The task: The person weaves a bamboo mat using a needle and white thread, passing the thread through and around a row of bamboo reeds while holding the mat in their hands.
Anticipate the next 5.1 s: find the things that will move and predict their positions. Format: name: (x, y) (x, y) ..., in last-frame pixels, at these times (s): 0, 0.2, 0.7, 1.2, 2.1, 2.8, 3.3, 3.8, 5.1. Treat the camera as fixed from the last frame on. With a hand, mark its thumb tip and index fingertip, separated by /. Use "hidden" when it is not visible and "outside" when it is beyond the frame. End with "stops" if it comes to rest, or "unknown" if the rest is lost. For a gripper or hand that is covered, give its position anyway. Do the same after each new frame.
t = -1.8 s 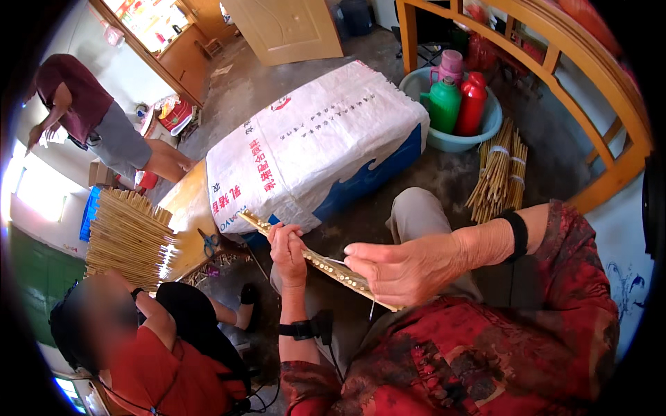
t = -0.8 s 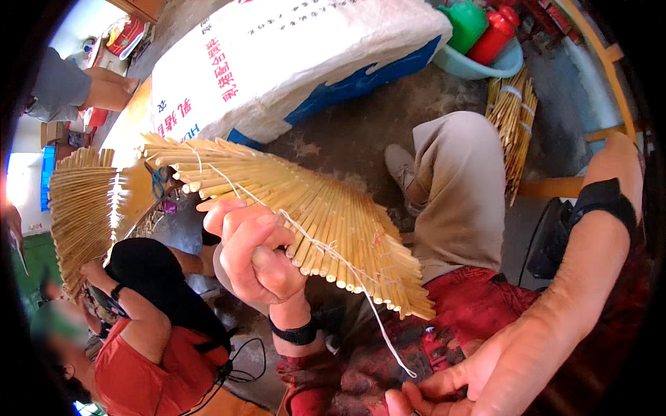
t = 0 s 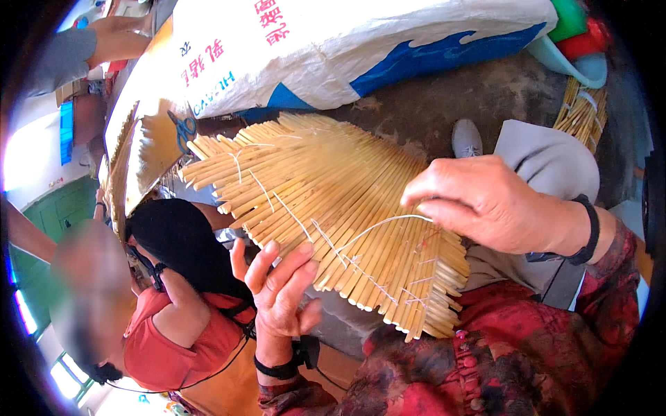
bamboo reed mat: (333, 208) (328, 210) (314, 206) (314, 207) (314, 209) (316, 208) (312, 205) (315, 204) (332, 201)
needle with white thread: (393, 219) (362, 239) (332, 252) (330, 251) (352, 219) (389, 208) (329, 249) (330, 247) (380, 245)
left hand: (315, 284)/(311, 270) (308, 271)/(309, 271) (313, 276)/(313, 276) (321, 279)/(319, 279) (323, 272)/(312, 272) (328, 282)/(307, 278) (330, 274)/(314, 277) (330, 281)/(311, 275) (321, 275)/(303, 273)
right hand: (426, 216)/(423, 204) (385, 237)/(388, 230) (362, 255)/(342, 247) (370, 246)/(337, 247) (361, 216)/(342, 218) (424, 147)/(401, 143) (354, 244)/(334, 243) (361, 244)/(327, 245) (414, 236)/(404, 236)

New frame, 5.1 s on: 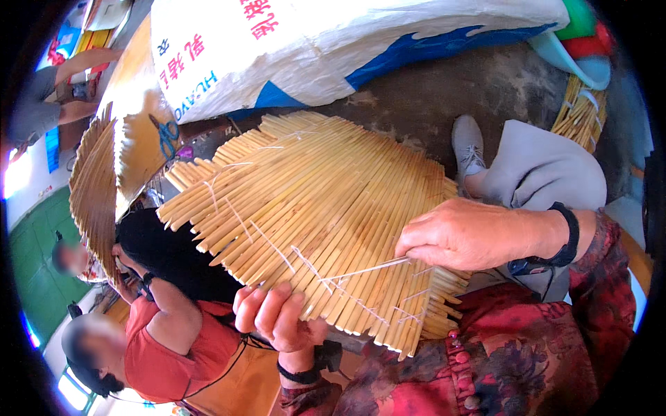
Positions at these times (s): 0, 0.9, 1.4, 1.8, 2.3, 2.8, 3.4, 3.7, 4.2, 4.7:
bamboo reed mat: (325, 218) (316, 213) (316, 213) (314, 210) (313, 209) (308, 212) (313, 216) (315, 212) (308, 211) (309, 210)
needle with white thread: (377, 267) (348, 279) (347, 279) (340, 263) (316, 248) (321, 246) (327, 229) (377, 241) (335, 260) (345, 232)
left hand: (315, 299)/(297, 297) (273, 268)/(274, 256) (278, 276)/(272, 265) (287, 274)/(278, 262) (285, 277)/(284, 262) (284, 281)/(285, 265) (272, 282)/(275, 265) (296, 278)/(279, 263) (296, 269)/(283, 258) (313, 266)/(292, 267)
right hand: (413, 260)/(402, 257) (370, 289)/(373, 278) (368, 288)/(368, 275) (363, 276)/(362, 264) (349, 274)/(342, 262) (350, 278)/(342, 267) (341, 220)/(343, 214) (391, 218)/(395, 211) (343, 258)/(339, 247) (377, 232)/(363, 225)

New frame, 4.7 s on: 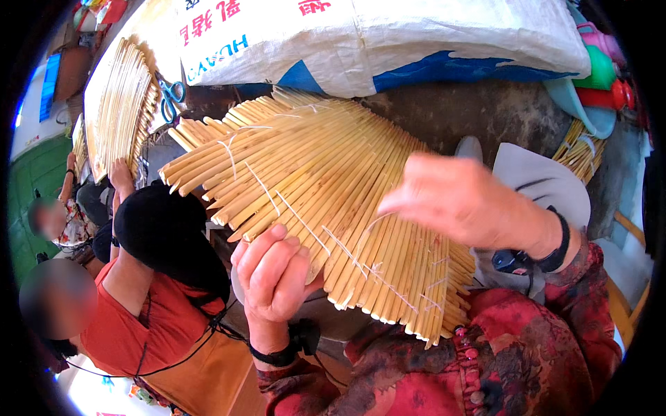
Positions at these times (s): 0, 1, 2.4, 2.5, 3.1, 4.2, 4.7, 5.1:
needle with white thread: (373, 223) (349, 264) (346, 248) (346, 249) (347, 250) (348, 255) stops
left hand: (323, 254)/(307, 252) (312, 257)/(297, 251) (304, 254)/(296, 247) (303, 254)/(295, 247) (296, 246)/(298, 246) (307, 247)/(300, 247) stops
right hand: (405, 227)/(391, 218) (376, 272)/(356, 263) (374, 250)/(355, 248) (375, 250)/(354, 249) (382, 249)/(354, 248) (368, 256)/(358, 243) (381, 256)/(355, 251) (385, 253)/(359, 253)

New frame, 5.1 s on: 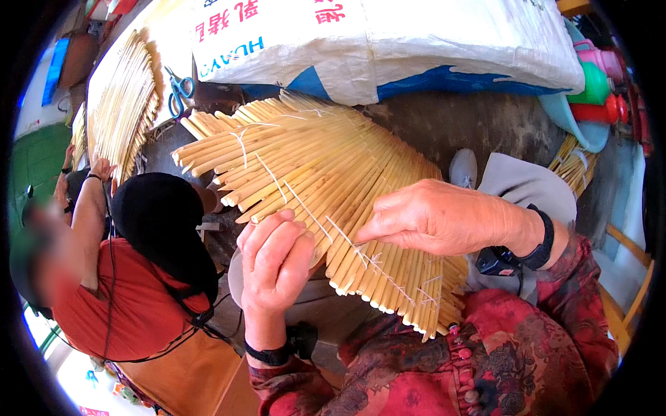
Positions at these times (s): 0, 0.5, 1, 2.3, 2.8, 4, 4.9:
bamboo reed mat: (331, 196) (335, 186) (352, 186) (335, 177) (334, 180) (363, 154) (387, 134)
needle with white thread: (356, 244) (354, 215) hidden hidden hidden hidden hidden
left hand: (306, 244)/(309, 236) (339, 198)/(336, 176) (356, 157)/(357, 141) (347, 157)/(339, 143) (345, 157)/(335, 144) (325, 113)/(336, 74) (358, 86)/(342, 29)
right hand: (388, 244)/(362, 245) (398, 188)/(388, 183) (430, 149)/(416, 139) (442, 144)/(417, 143) (435, 148)/(402, 148) (442, 121)/(432, 118) (467, 99)/(450, 96)

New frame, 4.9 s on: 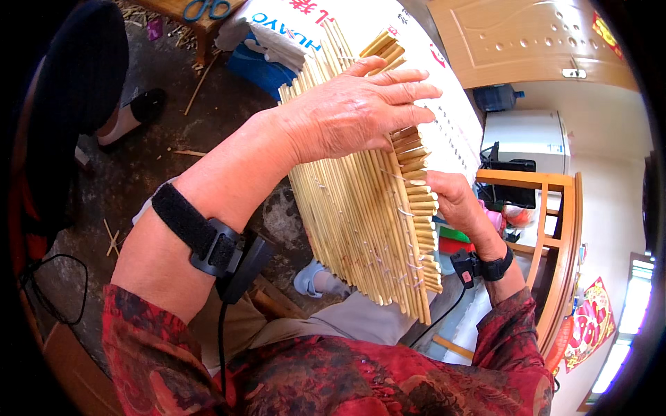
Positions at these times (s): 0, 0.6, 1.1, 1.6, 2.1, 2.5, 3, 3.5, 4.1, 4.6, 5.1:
bamboo reed mat: (362, 187) (362, 182) (360, 190) (361, 181) (367, 179) (361, 201) (298, 301) (313, 299) (292, 280) (282, 273) (285, 275)
left hand: (385, 146)/(428, 118) (368, 178)/(409, 150) (378, 168)/(427, 140) (351, 144)/(362, 138) (357, 173)/(360, 166) (349, 173)/(342, 185) (233, 319)/(253, 281) (221, 379)/(212, 313) (236, 367)/(228, 311) (227, 368)/(216, 311) (225, 370)/(211, 309)
right hand: (420, 196)/(412, 189) (406, 205)/(402, 197) (409, 196)/(401, 191) (416, 190)/(406, 181) (428, 223)/(429, 195) (389, 282)/(391, 246) (344, 380)/(343, 356) (342, 395)/(339, 374) (320, 384)/(311, 356) (324, 365)/(311, 349) (308, 347)/(303, 339)

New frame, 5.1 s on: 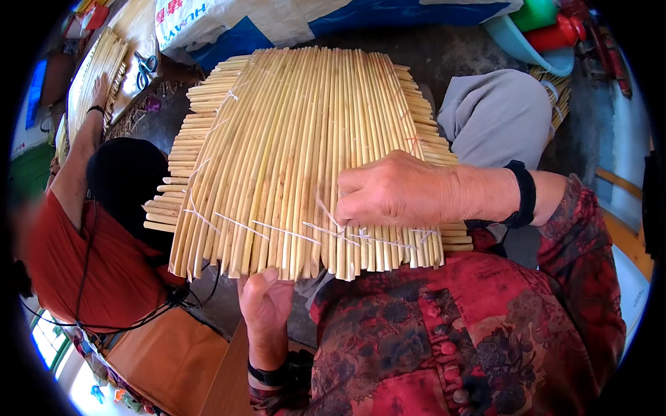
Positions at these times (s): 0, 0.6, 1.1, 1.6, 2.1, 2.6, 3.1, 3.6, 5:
bamboo reed mat: (307, 158) (303, 159) (302, 160) (301, 162) (274, 143) (350, 51) (366, 32) (353, 25) (383, 19)
needle with white thread: (333, 216) (349, 219) (344, 206) (344, 206) (344, 206) (344, 206) (360, 7) (342, 23) (390, 53)
left hand: (264, 275)/(257, 225) (265, 272)/(254, 222) (262, 267)/(257, 218) (257, 245)/(257, 198) (270, 200)/(240, 144) (330, 73)/(314, 43) (331, 45)/(309, 26) (329, 43)/(308, 23) (357, 33)/(337, 14)
right hand: (352, 226)/(344, 219) (378, 249)/(381, 234) (391, 268)/(372, 219) (405, 235)/(379, 205) (427, 143)/(385, 116) (437, 38)/(404, 18) (353, 53)/(365, 56) (343, 45)/(346, 47) (375, 51)/(376, 33)

